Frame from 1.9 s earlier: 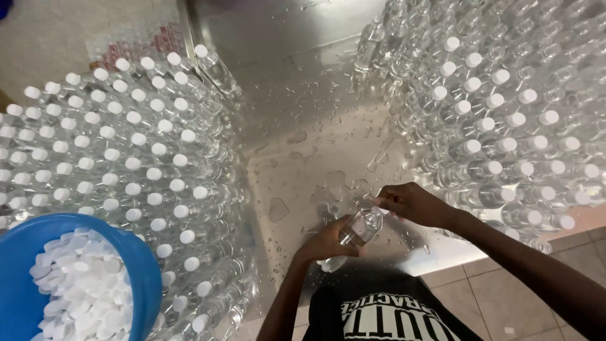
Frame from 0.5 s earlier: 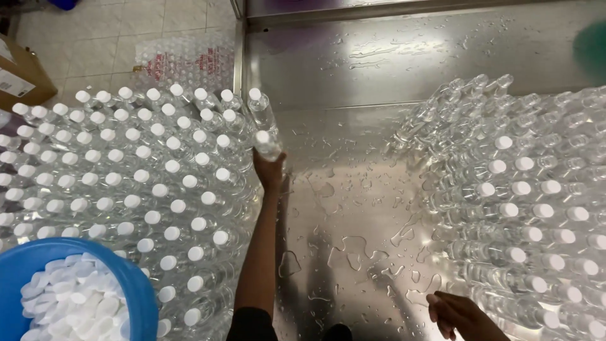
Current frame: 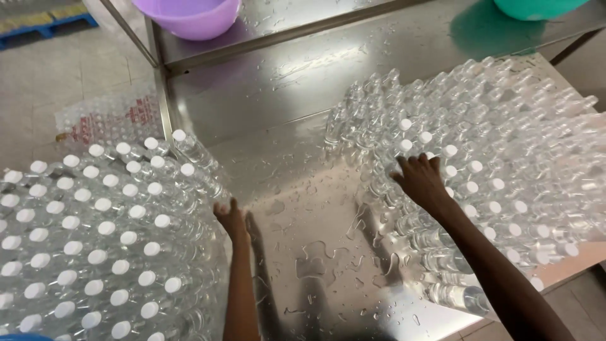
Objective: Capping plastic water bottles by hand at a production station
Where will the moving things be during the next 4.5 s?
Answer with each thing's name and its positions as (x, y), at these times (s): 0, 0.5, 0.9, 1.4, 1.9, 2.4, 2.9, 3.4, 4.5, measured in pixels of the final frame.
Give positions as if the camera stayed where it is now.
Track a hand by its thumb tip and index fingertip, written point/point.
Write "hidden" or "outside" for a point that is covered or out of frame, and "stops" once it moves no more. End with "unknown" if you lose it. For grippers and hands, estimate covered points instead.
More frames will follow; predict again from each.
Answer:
clear water bottle with white cap: (388, 185) (353, 280) (326, 296) (346, 318) (347, 322) outside (341, 312) (220, 308) (216, 312)
left hand: (236, 196)/(217, 204) (369, 300)/(346, 267) (344, 310)/(326, 291) outside/(345, 316) outside/(350, 312) outside (333, 312)/(337, 297) (241, 304)/(206, 300) outside/(338, 293)
right hand: (393, 176)/(399, 162) (358, 258)/(358, 248) (364, 272)/(353, 256) (366, 294)/(368, 290) (383, 328)/(369, 306) outside/(374, 331) (372, 288)/(390, 310) (388, 257)/(393, 265) (393, 301)/(391, 281)

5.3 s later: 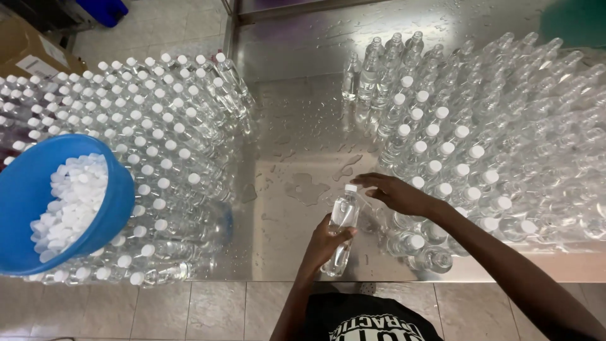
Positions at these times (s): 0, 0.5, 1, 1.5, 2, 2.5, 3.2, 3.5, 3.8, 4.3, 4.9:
clear water bottle with white cap: (341, 230) (356, 251) (319, 249) (272, 272) (271, 246) (195, 214) (190, 196) stops
clear water bottle with white cap: hidden hidden hidden hidden hidden hidden hidden (390, 181) (393, 188) (316, 214) (295, 218)
left hand: (351, 230)/(338, 214) (369, 262)/(360, 228) (338, 265)/(335, 227) (282, 290)/(310, 264) (282, 255)/(289, 232) (226, 206)/(197, 204) (222, 198)/(221, 192) (242, 197)/(245, 188) (323, 212)/(321, 197) (326, 227)/(317, 211) (308, 231)/(300, 219)
right hand: (367, 192)/(354, 182) (376, 207)/(381, 211) (358, 221)/(354, 206) (325, 253)/(329, 241) (314, 239)/(324, 249) (268, 240)/(269, 240) (332, 239)/(334, 236) (411, 188)/(420, 181) (393, 185)/(405, 181) (344, 178)/(349, 175) (303, 188)/(297, 184)

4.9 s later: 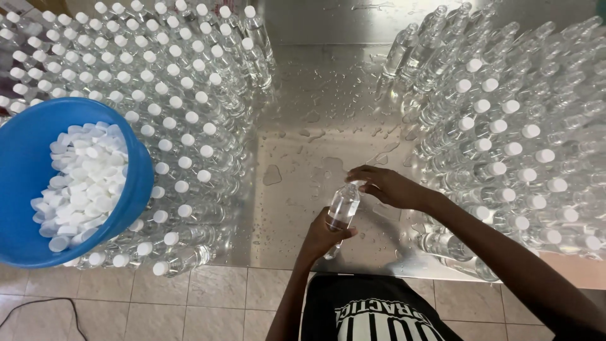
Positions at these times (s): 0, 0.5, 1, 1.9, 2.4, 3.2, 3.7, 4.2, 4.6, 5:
clear water bottle with white cap: (341, 216) (346, 229) (328, 229) (324, 238) (258, 224) (216, 205) stops
clear water bottle with white cap: hidden hidden hidden hidden hidden (451, 228) (405, 221) (309, 218) (320, 223) (319, 249)
left hand: (355, 231)/(341, 213) (351, 255)/(343, 228) (338, 240)/(333, 233) (319, 248)/(323, 223) (277, 226)/(252, 220) (280, 217)/(274, 213) (386, 258)/(375, 209) (323, 228)/(307, 207) (337, 239)/(324, 210) (326, 271)/(332, 229)
right hand: (358, 187)/(349, 180) (365, 197)/(368, 196) (357, 198)/(350, 188) (350, 217)/(365, 234) (249, 226)/(249, 212) (473, 227)/(485, 221) (407, 226)/(416, 214) (361, 209)/(362, 192) (343, 194)/(331, 184) (348, 212)/(350, 212)

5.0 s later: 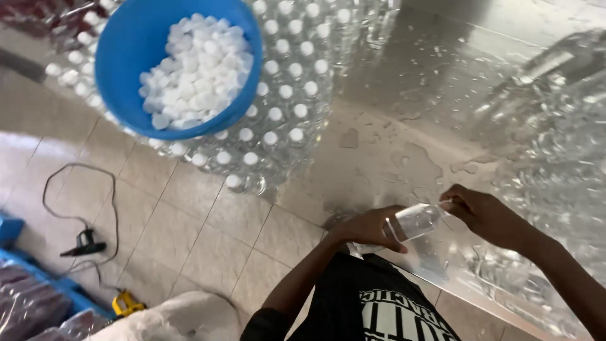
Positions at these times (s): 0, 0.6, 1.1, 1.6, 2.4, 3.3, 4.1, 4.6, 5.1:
clear water bottle with white cap: (402, 227) (381, 222) (358, 211) (297, 183) (285, 170) stops
clear water bottle with white cap: hidden hidden hidden hidden (541, 271) (386, 197) (395, 208) (407, 214) (397, 228)
left hand: (405, 252)/(416, 214) (379, 241)/(391, 211) (352, 207)/(371, 199) (312, 191)/(290, 188) (386, 208)/(383, 193) (385, 209)/(380, 200) (401, 228)/(394, 216) (400, 238)/(400, 217) (393, 251)/(405, 231)
right hand: (445, 205)/(441, 204) (421, 216)/(423, 213) (388, 206)/(398, 220) (291, 180)/(296, 168) (550, 286)/(562, 295) (445, 209)/(464, 189) (407, 180)/(391, 175) (441, 199)/(426, 184) (451, 221)/(446, 199)

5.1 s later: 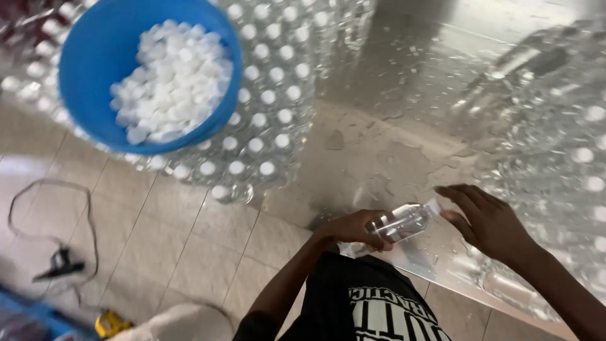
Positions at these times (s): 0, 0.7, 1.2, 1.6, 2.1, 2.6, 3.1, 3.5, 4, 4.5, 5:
clear water bottle with white cap: (393, 227) (359, 229) (262, 210) (253, 205) (257, 195) stops
clear water bottle with white cap: (568, 121) (568, 121) (568, 121) (568, 121) (564, 126) (519, 159) (452, 205) (420, 194) (415, 185) (375, 73) (341, 30)
left hand: (388, 250)/(398, 228) (361, 248)/(357, 219) (288, 212)/(252, 210) (266, 211)/(225, 219) (345, 213)/(335, 210) (475, 219)/(455, 185) (441, 234)/(442, 194) (414, 222)/(423, 188) (396, 204)/(412, 182) (385, 93)/(356, 69) (341, 53)/(342, 51)
right hand: (443, 215)/(437, 194) (392, 207)/(404, 225) (257, 212)/(258, 197) (358, 165)/(358, 157) (571, 117)/(585, 113) (523, 143)/(533, 132) (496, 197)/(487, 187) (471, 191)/(465, 186) (453, 177)/(460, 200) (378, 58)/(385, 52) (373, 24)/(382, 2)

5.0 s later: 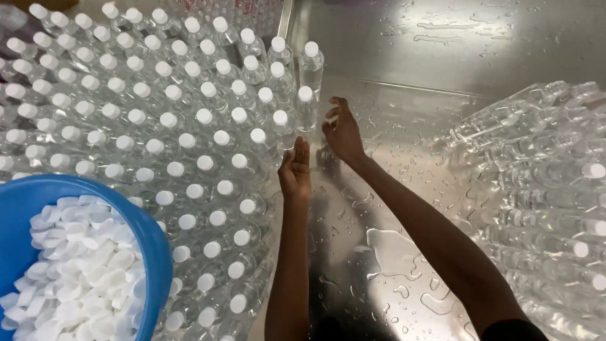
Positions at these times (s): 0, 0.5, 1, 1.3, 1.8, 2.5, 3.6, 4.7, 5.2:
clear water bottle with white cap: (561, 180) (561, 180) (561, 180) (508, 193) (411, 288) (398, 302) (387, 294) (276, 184) (276, 184)
clear water bottle with white cap: hidden hidden hidden hidden (529, 237) (529, 237) (529, 237) (529, 237) (475, 255)
left hand: (292, 152)/(292, 151) (318, 204)/(320, 189) (332, 250)/(341, 238) (382, 269)/(387, 259) (418, 320)/(415, 277) (414, 334)/(403, 296) (382, 305)/(394, 282) (299, 207)/(297, 193) (444, 310)/(430, 260)
right hand: (320, 127)/(323, 102) (376, 129)/(368, 110) (579, 159)/(594, 160) (532, 179)/(545, 171) (455, 270)/(447, 254) (444, 278)/(428, 258) (425, 280)/(438, 308) (536, 195)/(554, 196) (502, 267)/(516, 257)

